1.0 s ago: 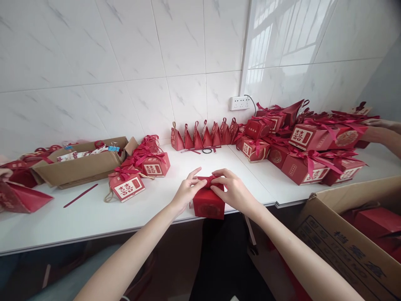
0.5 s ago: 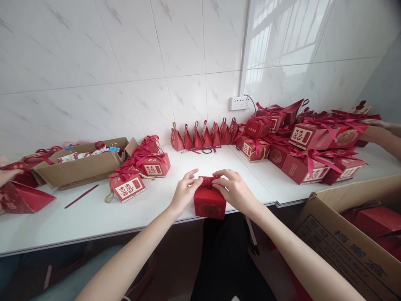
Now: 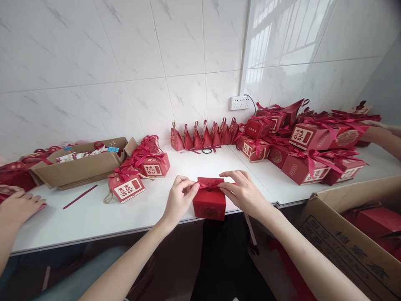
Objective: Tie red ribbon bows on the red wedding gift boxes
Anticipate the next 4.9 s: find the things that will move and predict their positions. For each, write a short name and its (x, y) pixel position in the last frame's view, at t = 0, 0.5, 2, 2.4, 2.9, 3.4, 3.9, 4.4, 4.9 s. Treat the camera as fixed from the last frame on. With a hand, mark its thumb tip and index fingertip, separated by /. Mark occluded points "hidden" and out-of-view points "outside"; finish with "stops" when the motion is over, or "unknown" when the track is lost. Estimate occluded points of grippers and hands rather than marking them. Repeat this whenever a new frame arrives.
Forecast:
red gift box with plain top and ribbon bow: (209, 199) (209, 199) (219, 202) (217, 202) (216, 205) (217, 208) (217, 208) (214, 210) (218, 210)
left hand: (199, 184)/(199, 188) (200, 190)/(201, 193) (205, 201)/(206, 209) (209, 211)/(210, 218) (205, 211)/(207, 218) (203, 209)/(203, 218) (202, 208)/(201, 217) (204, 207)/(203, 215) (207, 209)/(213, 206)
right hand: (222, 187)/(219, 187) (217, 188)/(215, 191) (237, 192)/(235, 190) (231, 197)/(235, 201) (231, 201)/(234, 207) (232, 201)/(234, 210) (232, 199)/(235, 209) (213, 196)/(214, 196) (212, 187)/(213, 192)

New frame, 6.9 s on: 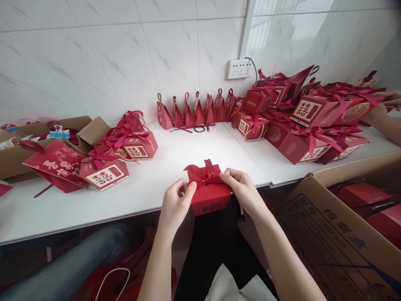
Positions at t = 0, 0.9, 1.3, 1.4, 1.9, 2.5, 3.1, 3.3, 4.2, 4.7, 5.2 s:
red gift box with plain top and ribbon bow: (209, 190) (209, 190) (210, 188) (214, 188) (200, 179) (221, 178) (228, 179) (227, 177) (224, 194) stops
left hand: (195, 183)/(186, 195) (189, 183)/(184, 198) (190, 180)/(190, 191) (199, 188)/(195, 180) (163, 179)/(159, 172) (204, 197)/(210, 188) (210, 167)/(214, 168) (212, 171)/(214, 158) (200, 224)/(197, 224) (211, 198)/(207, 201) (205, 192)/(203, 198)
right hand: (221, 171)/(229, 185) (225, 172)/(232, 186) (230, 171)/(233, 185) (238, 170)/(231, 179) (243, 180)/(239, 190) (212, 192)/(250, 165) (217, 193)/(256, 170) (222, 199)/(255, 168) (239, 215)/(235, 172) (243, 212)/(231, 171) (243, 211)/(228, 171)

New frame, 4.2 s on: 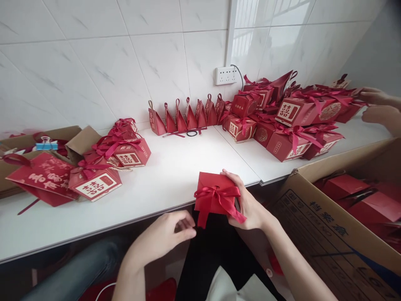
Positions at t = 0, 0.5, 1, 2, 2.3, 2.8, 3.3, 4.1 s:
left hand: (194, 226)/(192, 226) (203, 199)/(200, 202) (197, 194)/(196, 200) (203, 191)/(200, 195) (199, 200)/(200, 192) (207, 197)/(205, 202) (210, 193)/(201, 198) (208, 190)/(205, 185)

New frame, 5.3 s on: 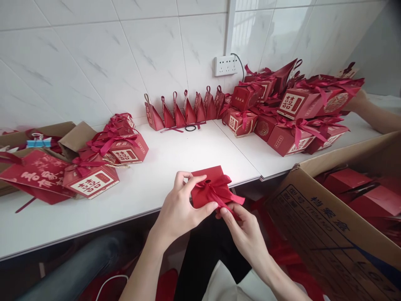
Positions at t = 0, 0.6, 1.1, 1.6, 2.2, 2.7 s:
red gift box with plain top and ribbon bow: (209, 187) (210, 187) (212, 192) (215, 194) (213, 194) (222, 196)
left hand: (212, 198)/(206, 177) (210, 184)/(200, 170) (211, 185)/(197, 167) (218, 191)/(205, 171) (196, 188)/(195, 197) (204, 186)/(201, 189)
right hand: (221, 209)/(219, 217) (217, 220)/(214, 230) (235, 193)/(236, 205) (238, 184)/(243, 199) (230, 178)/(234, 188) (226, 211)/(235, 172)

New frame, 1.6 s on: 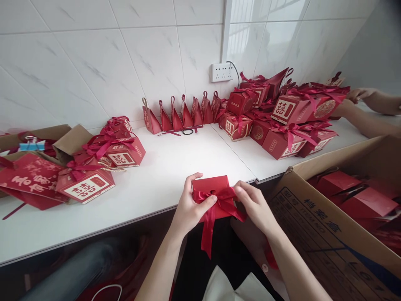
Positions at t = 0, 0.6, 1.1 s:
left hand: (214, 194)/(202, 175) (193, 192)/(192, 200) (201, 189)/(197, 193)
right hand: (234, 187)/(239, 202) (226, 182)/(230, 192) (223, 215)/(231, 175)

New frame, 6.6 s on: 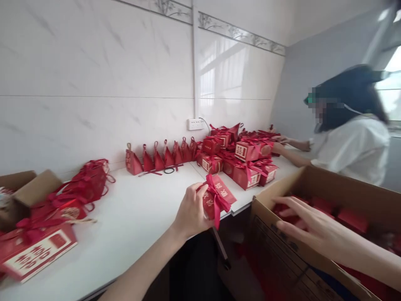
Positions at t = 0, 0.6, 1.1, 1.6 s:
red gift box with gold lettering and bow: (216, 197) (280, 194) (348, 196) outside
left hand: (216, 210)/(208, 184) (289, 216)/(273, 187) (295, 224)/(299, 222) (303, 242)/(296, 231)

